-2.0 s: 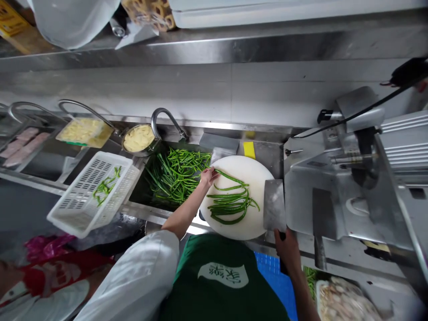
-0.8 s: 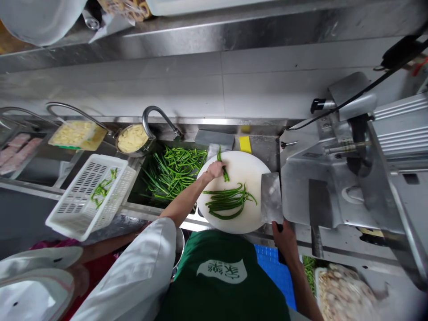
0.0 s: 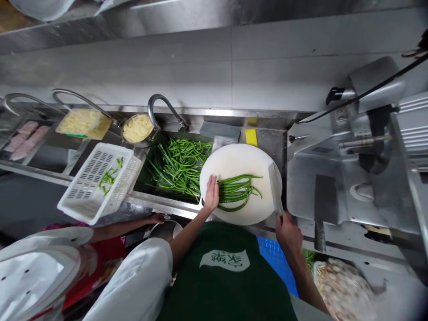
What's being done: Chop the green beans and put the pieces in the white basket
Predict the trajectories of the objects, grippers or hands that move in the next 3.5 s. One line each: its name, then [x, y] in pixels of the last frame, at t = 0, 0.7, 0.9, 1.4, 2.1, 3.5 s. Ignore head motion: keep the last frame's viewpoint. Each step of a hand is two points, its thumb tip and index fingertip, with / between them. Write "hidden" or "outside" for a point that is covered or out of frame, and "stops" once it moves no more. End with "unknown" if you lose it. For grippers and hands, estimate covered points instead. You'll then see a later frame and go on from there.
large bunch of green beans: [234, 191] [236, 184] [236, 181] [236, 183] [239, 187] [239, 186]
left hand: [214, 184]/[215, 175] [234, 197]/[235, 184] [239, 196]/[242, 193] [236, 204]/[238, 195] [223, 181]/[221, 171] [236, 190]/[235, 175]

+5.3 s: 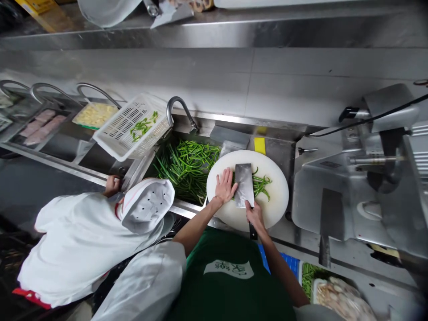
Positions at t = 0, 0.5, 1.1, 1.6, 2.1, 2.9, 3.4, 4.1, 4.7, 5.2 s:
large bunch of green beans: [249, 185] [247, 183] [248, 185] [246, 187] [243, 187] [242, 187] [243, 187] [243, 186] [243, 185] [241, 188]
left hand: [235, 184]/[231, 170] [237, 185]/[232, 170] [238, 183]/[230, 169] [236, 184]/[229, 170] [234, 184]/[227, 170] [226, 196]/[226, 185] [240, 186]/[234, 172] unknown
right hand: [244, 199]/[245, 206] [248, 201]/[249, 208] [247, 200]/[249, 207] [242, 201]/[244, 206] [239, 201]/[242, 205] [245, 194]/[247, 198] [254, 199]/[254, 204] [251, 204]/[252, 209] [243, 198]/[245, 202] [250, 195]/[252, 200]

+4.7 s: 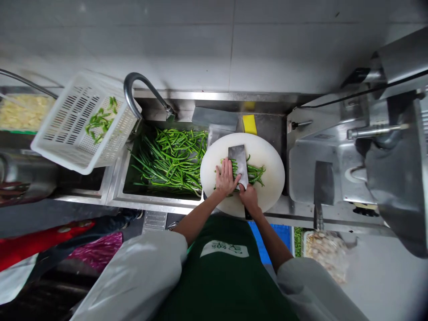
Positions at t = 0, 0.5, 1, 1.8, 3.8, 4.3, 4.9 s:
steel cleaver with black handle: [239, 168] [245, 168] [259, 176] [254, 175] [265, 174] [266, 179] [260, 177]
large bunch of green beans: [241, 174] [239, 177] [238, 177] [234, 178] [235, 182] [233, 182] [231, 182]
left hand: [240, 176]/[231, 161] [232, 186]/[231, 172] [236, 174]/[234, 163] [247, 178]/[240, 162] [243, 170]/[241, 157] [257, 180]/[250, 165] unknown
right hand: [241, 186]/[244, 189] [249, 183]/[251, 186] [263, 191]/[263, 196] [258, 190]/[261, 193] [270, 190]/[269, 194] [271, 194]/[272, 197] [264, 192]/[265, 195]

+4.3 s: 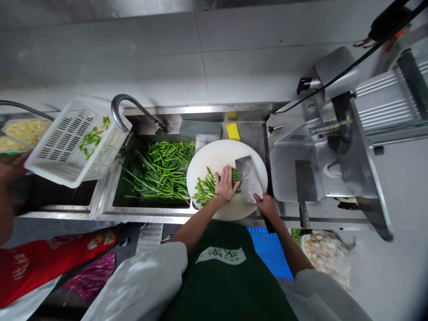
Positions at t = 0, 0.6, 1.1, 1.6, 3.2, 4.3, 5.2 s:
steel cleaver with black handle: [249, 181] [244, 180] [245, 183] [240, 179] hidden [245, 175] [261, 178]
right hand: [254, 195]/[257, 198] [248, 194]/[251, 197] [250, 197]/[253, 200] [241, 192]/[244, 196] unknown

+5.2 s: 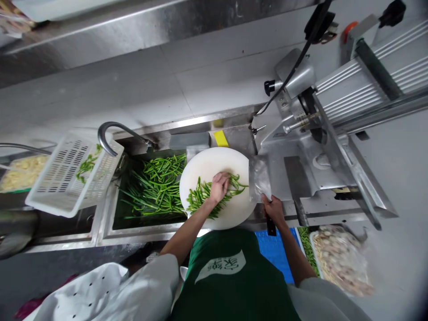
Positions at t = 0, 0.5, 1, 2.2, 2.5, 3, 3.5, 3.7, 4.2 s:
steel cleaver with black handle: [251, 180] [260, 181] [250, 181] [246, 186] [243, 177] [256, 171] [242, 184] [237, 189] [231, 192]
large bunch of green beans: [211, 194] [212, 195] [211, 195] [208, 196] [208, 196] [214, 196] [220, 190] [219, 190] [218, 188]
left hand: [229, 181]/[234, 180] [230, 178]/[234, 173] [240, 188]/[235, 173] [242, 188]/[236, 173] [241, 189]/[236, 174] [215, 207]/[206, 188] [226, 203]/[213, 184] [229, 201]/[212, 185] [239, 196]/[230, 185]

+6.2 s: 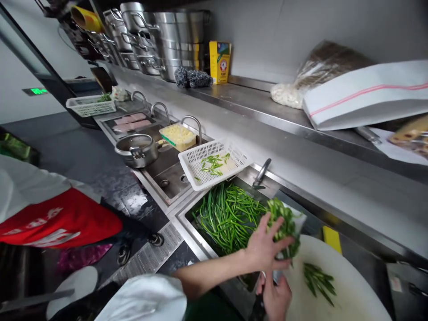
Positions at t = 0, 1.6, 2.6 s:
steel cleaver with black handle: [284, 241] outside [294, 263]
large bunch of green beans: [283, 227] [231, 174] [231, 174]
left hand: [292, 264]/[293, 240] [307, 249]/[310, 245] [302, 264]/[303, 249]
right hand: [266, 266]/[266, 283] outside [289, 291]/[282, 295]

